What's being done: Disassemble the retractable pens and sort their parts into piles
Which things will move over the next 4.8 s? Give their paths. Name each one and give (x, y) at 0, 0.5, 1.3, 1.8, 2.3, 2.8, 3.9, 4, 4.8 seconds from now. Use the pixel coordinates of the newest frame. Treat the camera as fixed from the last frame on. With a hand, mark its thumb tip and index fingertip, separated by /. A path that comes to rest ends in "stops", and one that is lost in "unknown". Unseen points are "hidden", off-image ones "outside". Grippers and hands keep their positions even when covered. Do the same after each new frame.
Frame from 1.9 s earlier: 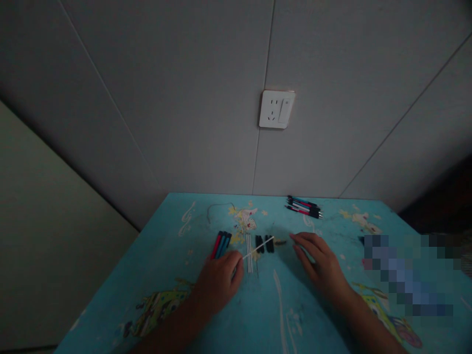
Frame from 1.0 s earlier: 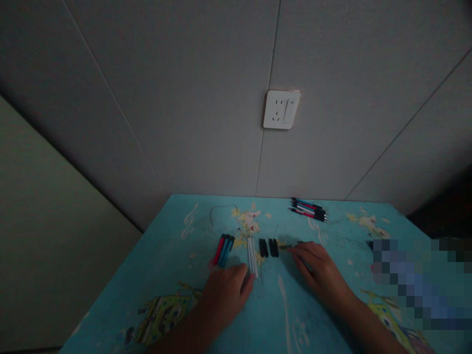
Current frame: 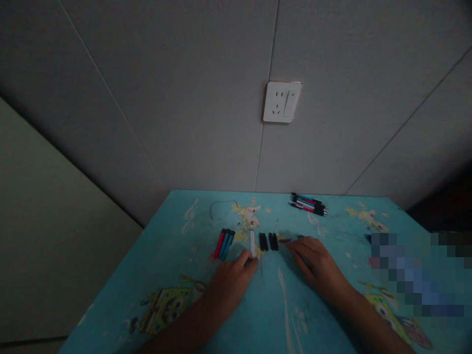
red pen barrel with black clip: hidden hidden (265, 258) (266, 270) (272, 265) (233, 245) (246, 250) (251, 252) (263, 266)
left hand: (247, 269)/(259, 263) (258, 272)/(264, 265) (254, 264)/(261, 253) (264, 276)/(268, 277) (266, 284)/(269, 266) (238, 247)/(229, 224) (249, 252)/(242, 238) (248, 253)/(244, 247) (259, 269)/(247, 266)
right hand: (294, 254)/(286, 249) (289, 260)/(281, 255) (279, 266)/(271, 260) (274, 278)/(268, 272) (279, 270)/(276, 264) (270, 276)/(264, 265) (278, 268)/(268, 264) (281, 264)/(275, 261) (284, 275)/(282, 271)

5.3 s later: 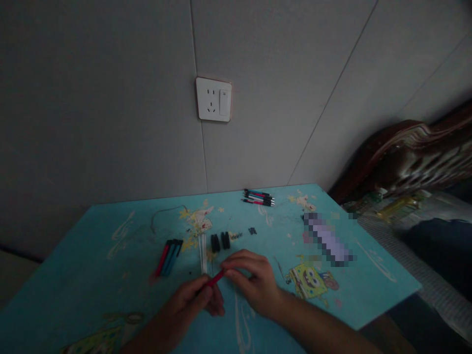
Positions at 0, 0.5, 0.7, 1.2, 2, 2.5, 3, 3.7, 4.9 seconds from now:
red pen barrel with black clip: (214, 280) (213, 288) (216, 289) (228, 273) (203, 271) (143, 251) (149, 249) (156, 247) (154, 258)
red retractable pen barrel: (254, 202) (254, 202) (254, 202) (254, 202) (254, 202) (254, 202) (254, 202) (255, 203) (206, 276)
black rubber pen grip: (267, 204) (267, 204) (267, 204) (267, 204) (267, 204) (267, 204) (267, 204) (267, 209) (223, 269)
left hand: (215, 286)/(221, 298) (220, 295)/(226, 299) (220, 295)/(224, 294) (210, 277)/(221, 269) (201, 271)/(205, 252) (153, 247)/(156, 233) (156, 251)/(160, 235) (169, 257)/(166, 240) (203, 291)/(209, 275)
right hand: (227, 274)/(221, 268) (224, 292)/(216, 279) (232, 291)/(221, 278) (238, 283)/(232, 278) (218, 298)/(201, 291) (228, 276)/(217, 270) (273, 213)/(272, 204) (271, 212)/(269, 211) (234, 262)/(241, 275)

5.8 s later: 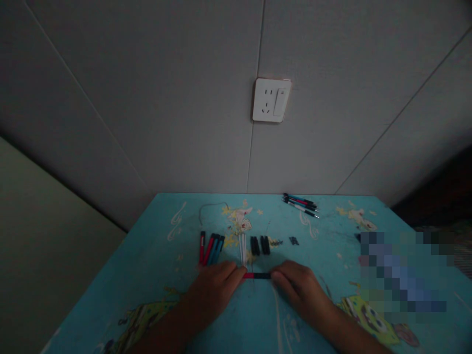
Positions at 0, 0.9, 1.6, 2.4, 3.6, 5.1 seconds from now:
red retractable pen barrel: (247, 276) (246, 275) (246, 276) (250, 286) (251, 288) (236, 276)
black rubber pen grip: (262, 276) (260, 272) (259, 273) (260, 285) (264, 288) (270, 270)
left hand: (240, 278)/(244, 274) (237, 280)/(243, 278) (238, 279)/(242, 279) (245, 289)/(244, 292) (245, 290)/(244, 289) (236, 282)/(253, 272)
right hand: (275, 275)/(270, 281) (292, 243)/(289, 241) (288, 244)/(282, 232) (260, 288)/(263, 290) (259, 290)/(260, 284) (271, 273)/(266, 268)

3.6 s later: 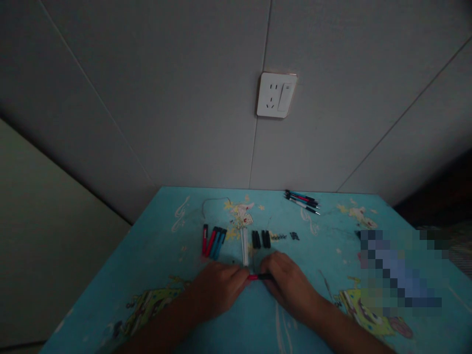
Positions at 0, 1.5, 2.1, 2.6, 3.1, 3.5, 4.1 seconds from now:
red retractable pen barrel: (251, 277) (238, 266) hidden hidden hidden hidden hidden
black rubber pen grip: (265, 277) (271, 260) (278, 251) (284, 248) (272, 268) (279, 262) hidden
white ink refill: hidden (257, 262) (257, 256) (256, 244) (260, 256) (266, 261) (243, 240)
left hand: (245, 281)/(245, 280) (237, 273)/(253, 264) (238, 272)/(256, 260) (231, 263)/(251, 251) (241, 277)/(258, 262) (244, 281)/(261, 266) (231, 264)/(244, 244)
right hand: (260, 280)/(260, 275) (271, 265)/(266, 260) (282, 257)/(273, 248) (282, 253)/(277, 245) (274, 260)/(268, 258) (279, 253)/(275, 259) (309, 233)/(313, 242)

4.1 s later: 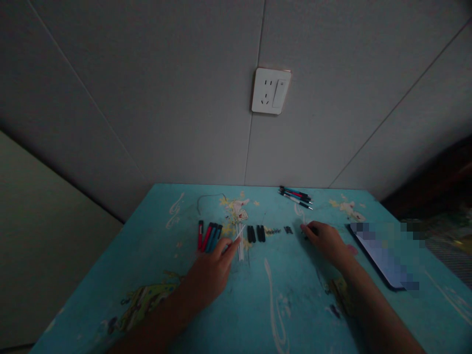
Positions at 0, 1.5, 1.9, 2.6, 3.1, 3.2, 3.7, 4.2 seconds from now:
white ink refill: (239, 235) (231, 235) (231, 234) (231, 232) (231, 229) (231, 229) (233, 233) (235, 236)
left hand: (227, 258)/(240, 239) (221, 261)/(234, 241) (225, 255)/(234, 242) (219, 253)/(227, 239) (216, 255)/(229, 235) (217, 255)/(230, 235) (221, 255)/(230, 243) (227, 259)/(235, 241)
right hand: (302, 227)/(306, 235) (265, 241)/(259, 231) (260, 242)/(254, 231) (261, 246)/(254, 239) (253, 259)/(247, 255) stops

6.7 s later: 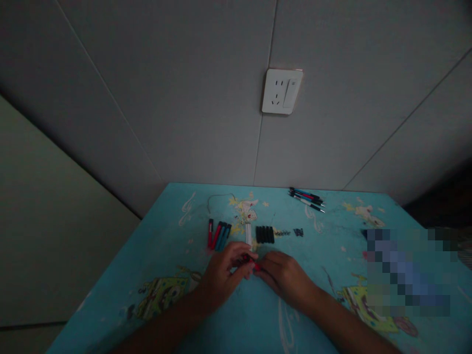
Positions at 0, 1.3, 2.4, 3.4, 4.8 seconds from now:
red retractable pen barrel: (252, 263) (243, 273) (259, 271) (258, 270) (262, 277)
left hand: (251, 264)/(250, 251) (246, 257)/(255, 248) (256, 274)/(262, 274) (237, 208)/(238, 208) (244, 276)/(247, 259)
right hand: (257, 274)/(258, 272) (282, 252)/(274, 246) (256, 282)/(255, 280) (263, 281)/(264, 282) (265, 287)/(262, 279)

